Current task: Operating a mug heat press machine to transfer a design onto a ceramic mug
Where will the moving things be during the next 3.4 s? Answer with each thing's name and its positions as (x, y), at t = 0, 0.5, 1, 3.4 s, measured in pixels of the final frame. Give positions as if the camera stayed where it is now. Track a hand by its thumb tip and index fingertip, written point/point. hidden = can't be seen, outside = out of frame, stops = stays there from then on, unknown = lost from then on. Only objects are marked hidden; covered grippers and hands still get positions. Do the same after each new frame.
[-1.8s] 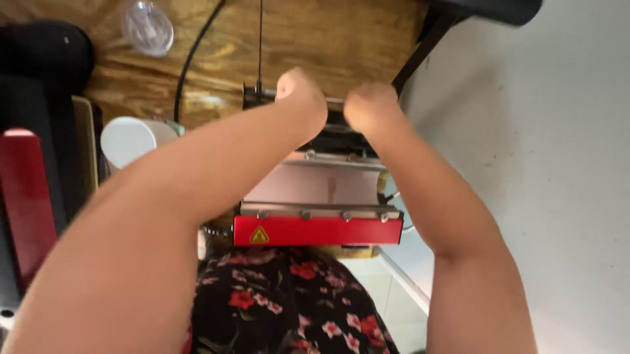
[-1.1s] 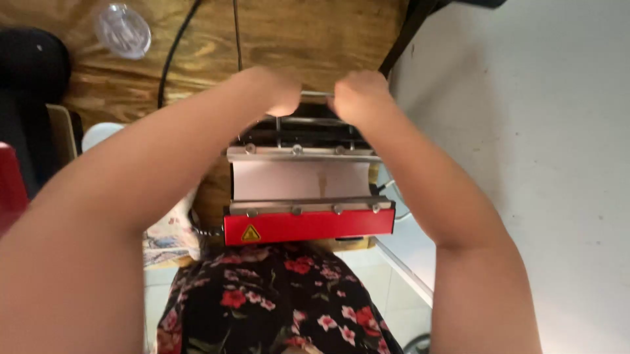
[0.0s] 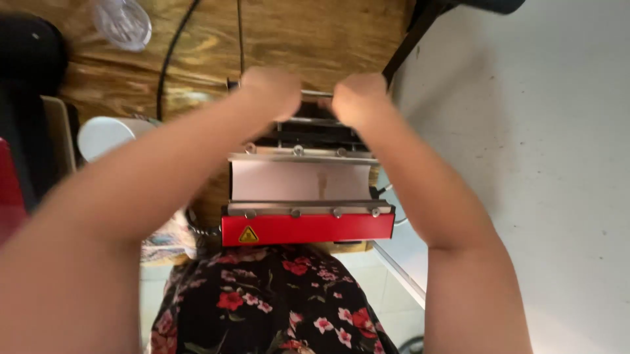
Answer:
white ceramic mug: (108, 137) (108, 137) (108, 137) (176, 224)
black pressure adjustment knob: (280, 98) (283, 98) (278, 101) (268, 131)
black pressure adjustment knob: (350, 102) (351, 103) (347, 106) (344, 128)
left hand: (290, 95)/(288, 101) (292, 101)/(280, 105) (302, 100)/(283, 100) (177, 216)/(174, 206)
right hand: (339, 104)/(346, 115) (334, 107)/(348, 112) (330, 99)/(338, 110) outside/(413, 8)

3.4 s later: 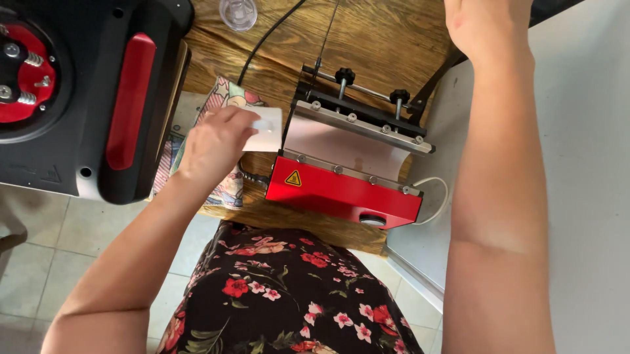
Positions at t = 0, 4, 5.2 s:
white ceramic mug: (256, 129) (323, 144) (323, 144)
left hand: (253, 130)/(255, 119) (309, 188)/(313, 174) (305, 190)/(314, 182)

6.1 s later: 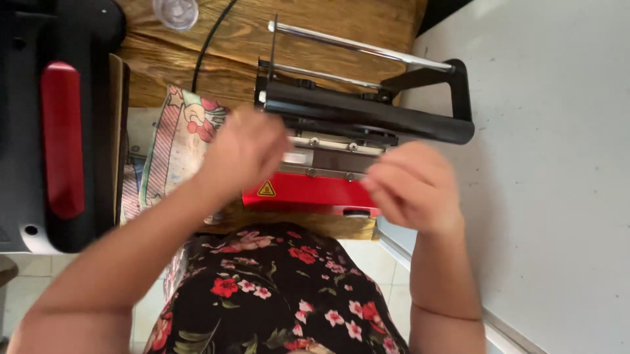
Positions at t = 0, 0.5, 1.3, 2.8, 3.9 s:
left hand: (288, 150)/(280, 149) (315, 86)/(312, 101) (325, 85)/(322, 103) (329, 87)/(317, 96) (330, 81)/(321, 103)
right hand: (367, 172)/(373, 165) (357, 90)/(365, 110) (349, 94)/(374, 108) (344, 98)/(364, 107) (356, 97)/(366, 111)

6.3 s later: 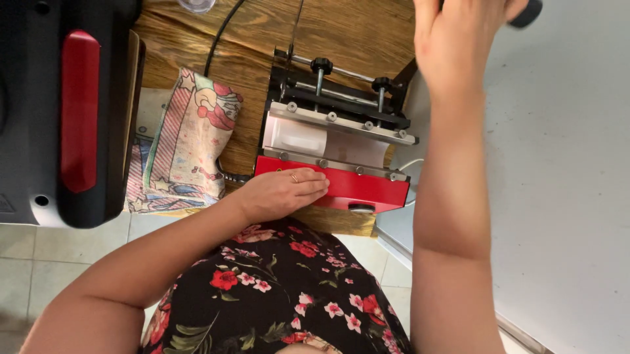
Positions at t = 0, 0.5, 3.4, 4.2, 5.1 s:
white ceramic mug: (296, 139) (296, 139) (311, 142) (307, 130) (307, 130)
black press lever handle: (512, 9) (359, 149) hidden (424, 2) (424, 2)
left hand: (308, 198)/(327, 190) (310, 200)/(324, 194) (308, 147)/(310, 136) (346, 63)/(322, 59) (343, 60)/(341, 73)
right hand: outside (350, 165)/(375, 132) unknown

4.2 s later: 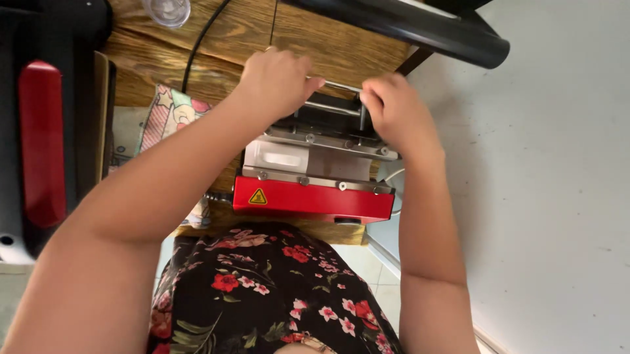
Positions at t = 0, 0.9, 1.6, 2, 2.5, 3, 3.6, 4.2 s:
left hand: (323, 80)/(298, 75) (320, 76)/(320, 87) (318, 79)/(309, 88) (324, 82)/(309, 80) (319, 76)/(312, 86) (320, 78)/(314, 89) (323, 80)/(313, 99) (311, 125)/(308, 119)
right hand: (367, 96)/(368, 105) (354, 88)/(354, 105) (354, 90)/(361, 102) (350, 91)/(359, 98) (352, 89)/(364, 103) (352, 91)/(365, 101) (359, 99)/(363, 110) (351, 121)/(360, 134)

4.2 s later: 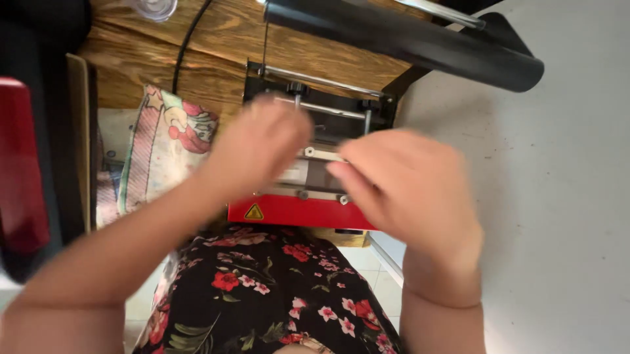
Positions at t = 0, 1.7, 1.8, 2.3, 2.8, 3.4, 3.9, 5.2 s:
white ceramic mug: (293, 173) (285, 185) (286, 184) (286, 184) (287, 184) (286, 184) (270, 182) (287, 179)
black press lever handle: (402, 40) hidden hidden hidden (392, 64) (386, 79) (358, 147) (387, 73)
left hand: (308, 140)/(305, 134) (278, 184)/(280, 177) (278, 185)/(280, 178) (278, 185)/(280, 175) (277, 186)/(279, 173) (278, 189)/(280, 176) (283, 241)/(302, 234) (279, 186)/(280, 176)

